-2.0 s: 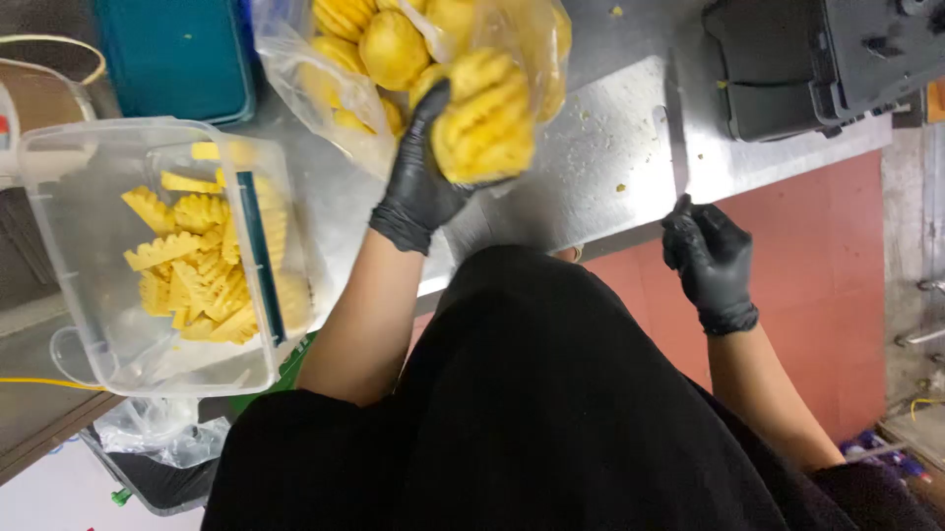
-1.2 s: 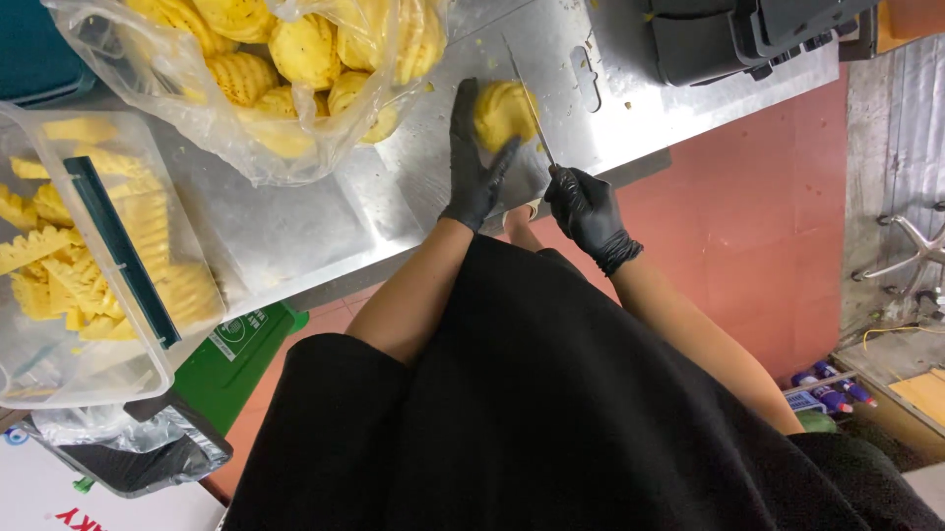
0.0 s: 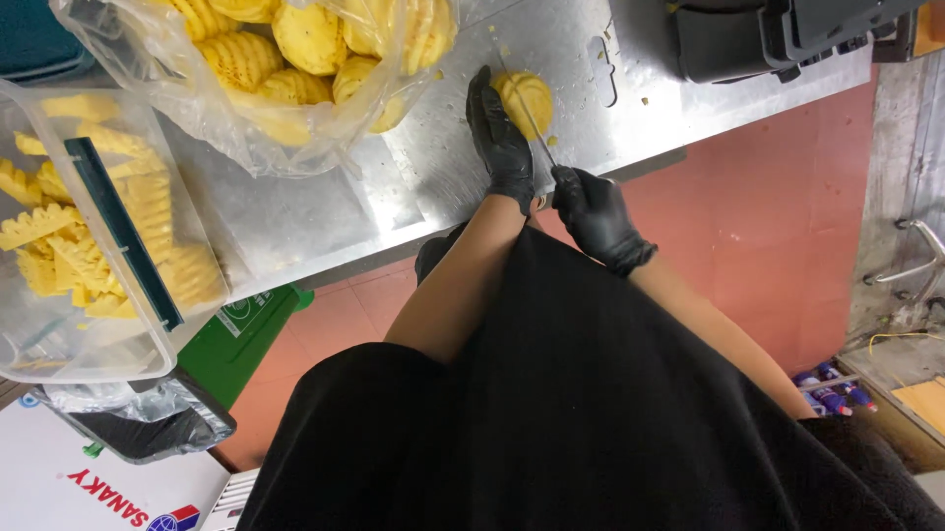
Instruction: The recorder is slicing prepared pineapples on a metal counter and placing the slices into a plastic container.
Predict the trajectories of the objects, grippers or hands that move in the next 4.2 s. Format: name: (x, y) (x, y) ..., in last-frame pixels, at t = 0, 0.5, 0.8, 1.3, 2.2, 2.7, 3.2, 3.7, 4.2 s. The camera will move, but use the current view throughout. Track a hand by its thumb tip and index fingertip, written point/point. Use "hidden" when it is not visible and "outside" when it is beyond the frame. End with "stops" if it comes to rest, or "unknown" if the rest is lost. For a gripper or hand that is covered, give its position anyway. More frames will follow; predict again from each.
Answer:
kitchen knife: (536, 130) (537, 155) (537, 167) (559, 162) (541, 122) (526, 156) (520, 154) (546, 147) (572, 140)
peeled pineapple: (523, 105) (526, 109) (529, 112) (533, 117) (506, 112) (517, 117) (523, 113) (526, 104) (483, 92)
left hand: (489, 95)/(486, 75) (539, 92)/(539, 35) (550, 117)/(539, 107) (546, 109)/(537, 101) (485, 85)/(479, 71) (485, 87)/(487, 77) (478, 96)/(471, 73) (544, 129)/(544, 83) (500, 99)/(459, 68)
right hand: (561, 171)/(558, 199) (545, 162)/(544, 182) (547, 159)/(541, 166) (581, 178)/(578, 188) (554, 151)/(551, 180) (537, 174)/(537, 202) (536, 176)/(536, 200) (542, 169)/(538, 184) (588, 183)/(575, 208)

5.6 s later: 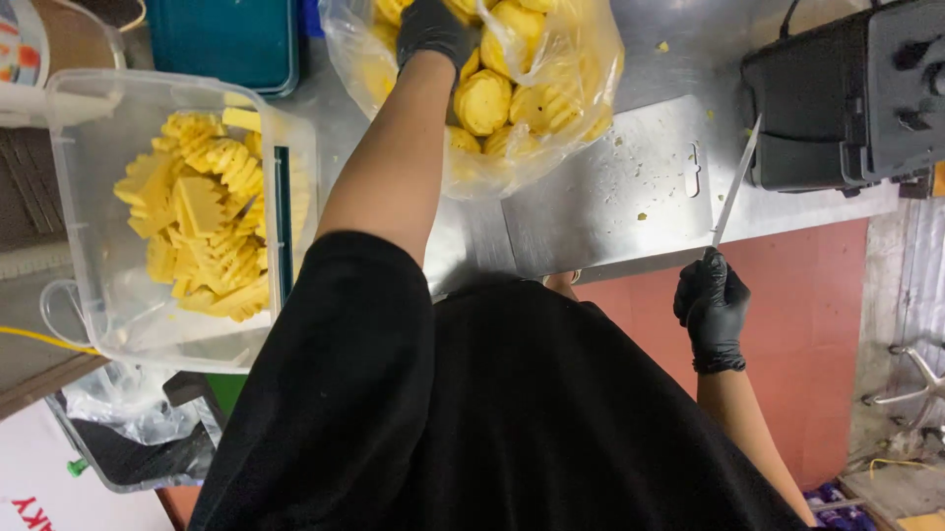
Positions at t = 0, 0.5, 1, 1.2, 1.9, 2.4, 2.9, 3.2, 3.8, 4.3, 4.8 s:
kitchen knife: (731, 199) (751, 231) (744, 181) (729, 182) (667, 187) (640, 185) (627, 246) (691, 239) (623, 188) (625, 209) (697, 203)
peeled pineapple: hidden hidden (609, 96) (662, 185) (623, 167) (621, 165) (621, 163) (623, 168) (626, 166) stops
left hand: (481, 37)/(449, 18) (459, 61)/(420, 21) (658, 170)/(614, 79) (671, 213)/(662, 148) (620, 159)/(602, 139) (654, 160)/(614, 141) (657, 163)/(610, 138) (615, 142)/(593, 126) (600, 146)/(580, 129) (659, 176)/(650, 160) (656, 154)/(646, 137)
right hand: (719, 256)/(689, 285) (735, 280)/(703, 305) (745, 253)/(726, 283) (727, 226)/(712, 259) (688, 233)/(674, 264) (659, 235)/(654, 259) (650, 248)/(636, 250) (705, 279)/(691, 291) (645, 230)/(639, 246) (629, 215)/(621, 220) (698, 241)/(689, 267)

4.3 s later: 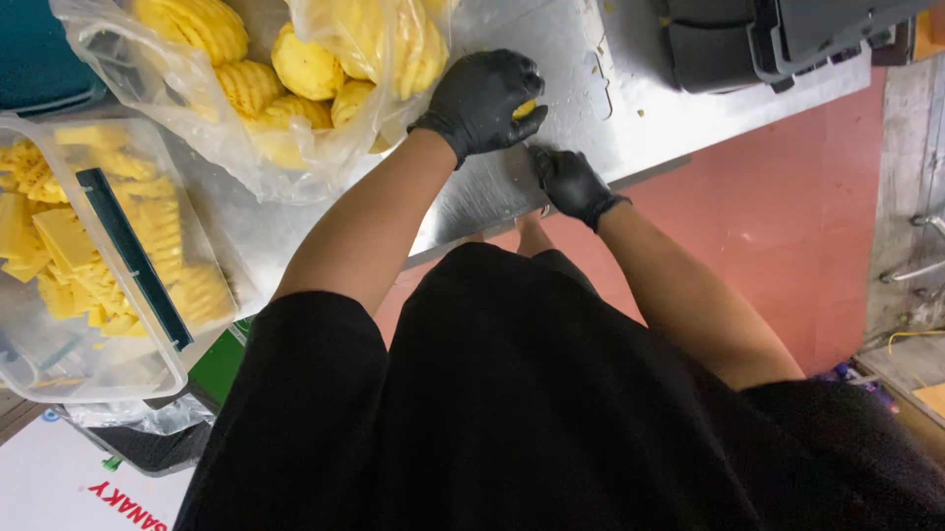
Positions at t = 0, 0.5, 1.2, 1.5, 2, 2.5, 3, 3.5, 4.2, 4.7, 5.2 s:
kitchen knife: (534, 156) (607, 140) (529, 146) (527, 146) (521, 145) (532, 202) (539, 145) (584, 102) (595, 130) (619, 154) (600, 146)
peeled pineapple: (520, 106) (510, 108) (515, 112) (515, 105) (522, 104) (525, 114) (496, 117) (434, 236) (57, 275) stops
peeled pineapple: (307, 62) (307, 62) (307, 62) (307, 62) (307, 62) (307, 62) (307, 62) (307, 62) (307, 62) (284, 43) (212, 39)
left hand: (541, 123)/(530, 102) (528, 97)/(514, 77) (486, 94)/(483, 77) (482, 91)/(480, 70) (486, 90)/(473, 60) (548, 123)/(534, 81) (496, 112)/(464, 85) (351, 237)/(370, 205) (278, 70)/(232, 38) (319, 35)/(278, 13) (271, 63)/outside
right hand: (537, 164)/(534, 169) (612, 186)/(608, 215) (542, 173)/(543, 209) (541, 174)/(542, 203) (541, 174)/(545, 204) (558, 192)/(555, 207) (559, 168)/(545, 204) (602, 171)/(576, 207) (598, 198)/(579, 240) (612, 220)/(595, 257) (597, 218)/(576, 255)

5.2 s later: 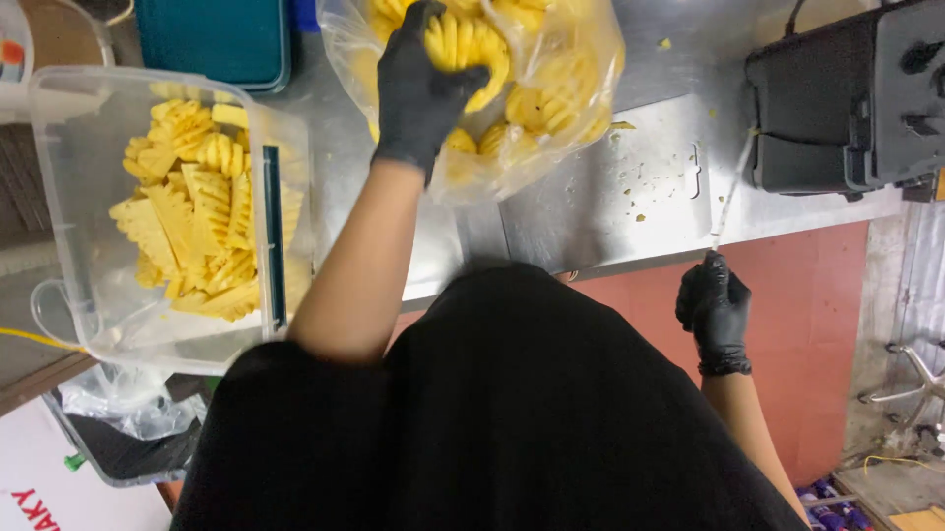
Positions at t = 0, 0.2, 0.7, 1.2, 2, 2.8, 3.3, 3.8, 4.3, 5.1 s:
kitchen knife: (731, 199) (708, 196) (644, 196) (614, 209) (608, 228) (645, 181) (613, 218) (613, 224) (616, 222) (620, 219)
peeled pineapple: (467, 56) (650, 203) (609, 180) (610, 178) (635, 177) (607, 171) (618, 176) (621, 172) (627, 178) (594, 168)
left hand: (490, 84)/(450, 21) (642, 228)/(650, 143) (614, 176)/(591, 145) (606, 180)/(592, 147) (650, 195)/(663, 162) (591, 146)/(590, 139) (593, 150)/(589, 135) (608, 154)/(591, 133) (637, 192)/(644, 158) (581, 160)/(564, 155)
right hand: (719, 257)/(690, 287) (709, 242)/(683, 270) (658, 235)/(641, 261) (625, 220)/(616, 248) (623, 225)/(614, 244) (657, 226)/(640, 256) (628, 230)/(622, 265) (627, 234)/(622, 264) (621, 235)/(612, 251) (638, 236)/(620, 264)

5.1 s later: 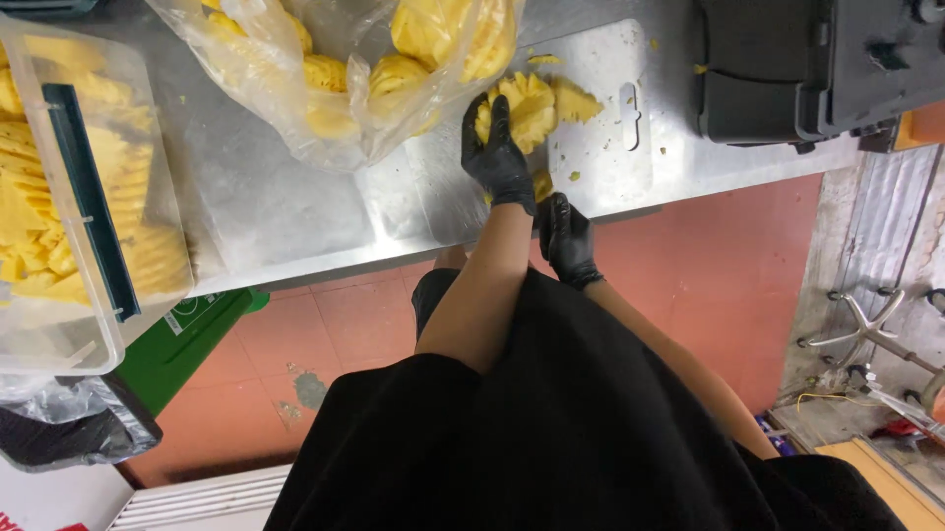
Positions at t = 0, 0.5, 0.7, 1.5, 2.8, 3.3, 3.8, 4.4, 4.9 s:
kitchen knife: (543, 174) (585, 206) (617, 207) (679, 35) (331, 4) outside outside outside outside
peeled pineapple: (517, 112) (49, 270) outside outside outside (38, 173) (77, 180) (73, 153) outside
flat ridged pineapple slice: (576, 102) (576, 102) (576, 102) (577, 139) hidden hidden hidden hidden hidden
long pineapple wedge: (537, 186) (537, 186) (537, 186) (482, 147) hidden hidden hidden hidden hidden
left hand: (498, 101)/(480, 95) (24, 295)/(46, 256) outside (494, 163)/(488, 147) (112, 193)/(33, 129) (84, 167)/(67, 130) (25, 232)/outside outside (26, 26)/outside
right hand: (563, 194)/(545, 227) (607, 243)/(624, 246) (626, 247)/(645, 255) (583, 134)/(609, 138) (344, 158)/(352, 146) (383, 107)/(394, 117) (413, 99)/(417, 100) (397, 116)/(396, 116) (416, 111)/(412, 130)

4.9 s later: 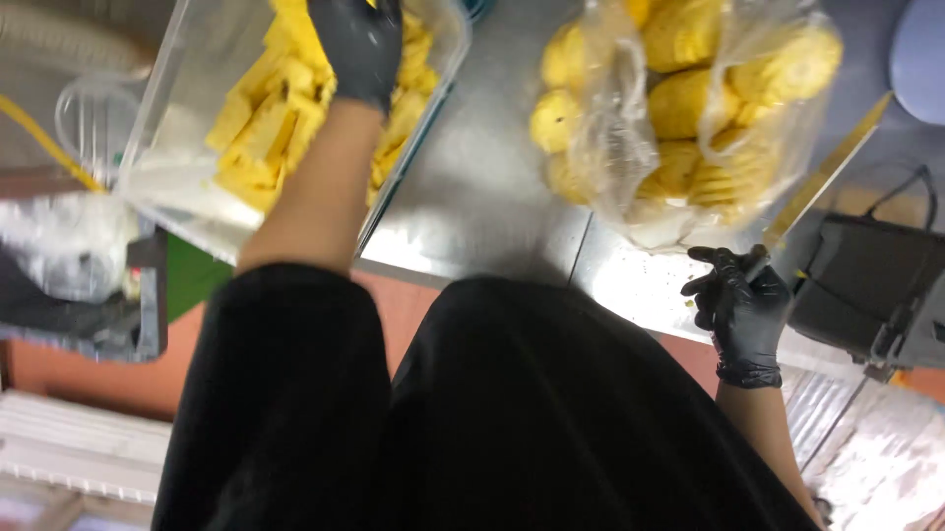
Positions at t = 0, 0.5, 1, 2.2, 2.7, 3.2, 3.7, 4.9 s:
kitchen knife: (809, 192) (840, 311) (842, 324) hidden (705, 279) (669, 300) (714, 307) (663, 302)
peeled pineapple: (303, 103) (316, 128) stops
peeled pineapple: (787, 65) (817, 75) (797, 49) (730, 277) (733, 273) (729, 271) (714, 270) (737, 282)
left hand: (453, 48)/(446, 1) (742, 93)/(776, 69) (767, 50)/(780, 25) (711, 255)/(705, 235) (713, 262)/(702, 236) (726, 270)/(698, 233) (692, 241)/(679, 223) (711, 291)/(717, 274)
right hand: (724, 255)/(701, 259) (747, 343)/(721, 334) (744, 351)/(726, 342) (745, 290)/(720, 283) (705, 325)/(683, 344) (674, 302)/(656, 322) (720, 353)/(696, 371) (675, 306)/(660, 304)

